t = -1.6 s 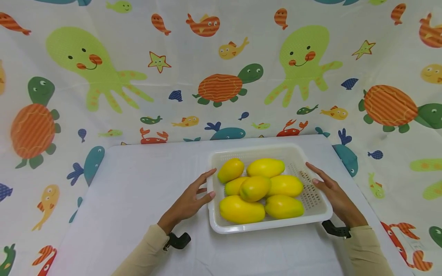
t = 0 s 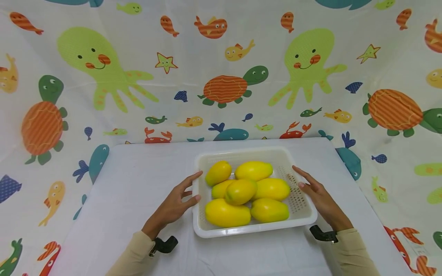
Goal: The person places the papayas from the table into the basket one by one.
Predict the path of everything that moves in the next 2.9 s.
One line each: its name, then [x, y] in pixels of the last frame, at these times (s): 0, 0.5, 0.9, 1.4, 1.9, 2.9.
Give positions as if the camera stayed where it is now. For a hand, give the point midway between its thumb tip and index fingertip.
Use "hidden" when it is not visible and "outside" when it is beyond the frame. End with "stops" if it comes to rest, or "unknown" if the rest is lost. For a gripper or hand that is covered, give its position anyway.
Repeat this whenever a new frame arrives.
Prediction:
white plastic basket of papayas: [252, 191] [246, 192] [241, 194] [233, 195] [227, 196] [224, 196]
left hand: [198, 185] [191, 187] [186, 188] [178, 189] [172, 189] [171, 189]
right hand: [293, 176] [287, 176] [283, 177] [275, 178] [270, 180] [269, 183]

